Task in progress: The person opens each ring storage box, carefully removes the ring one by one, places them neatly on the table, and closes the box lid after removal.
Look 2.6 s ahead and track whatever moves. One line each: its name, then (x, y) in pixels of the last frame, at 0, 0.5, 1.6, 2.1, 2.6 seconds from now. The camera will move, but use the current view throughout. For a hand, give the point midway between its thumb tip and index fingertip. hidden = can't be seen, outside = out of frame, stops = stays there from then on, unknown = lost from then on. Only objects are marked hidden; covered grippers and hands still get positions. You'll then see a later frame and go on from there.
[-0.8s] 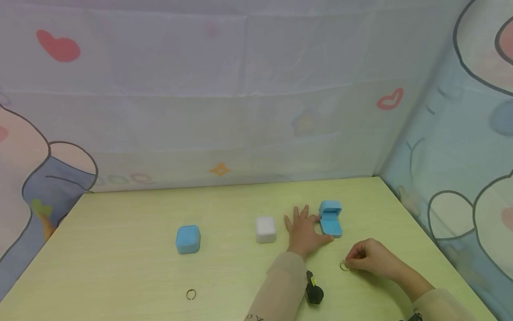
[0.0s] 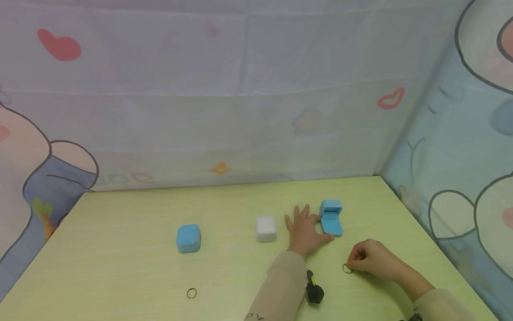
right hand: (340, 258) (339, 256) (337, 246) (337, 242) (338, 239)

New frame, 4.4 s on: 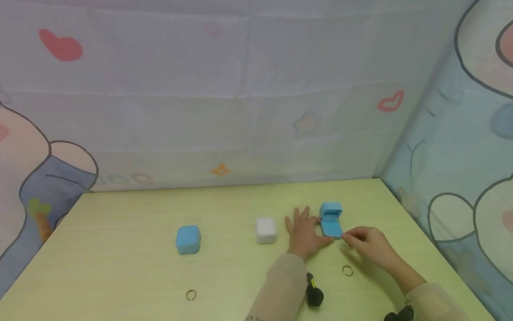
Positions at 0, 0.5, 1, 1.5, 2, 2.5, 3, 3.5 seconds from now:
right hand: (336, 231) (335, 229) (334, 227) (335, 223) (337, 215) (339, 208) (341, 203) (338, 202)

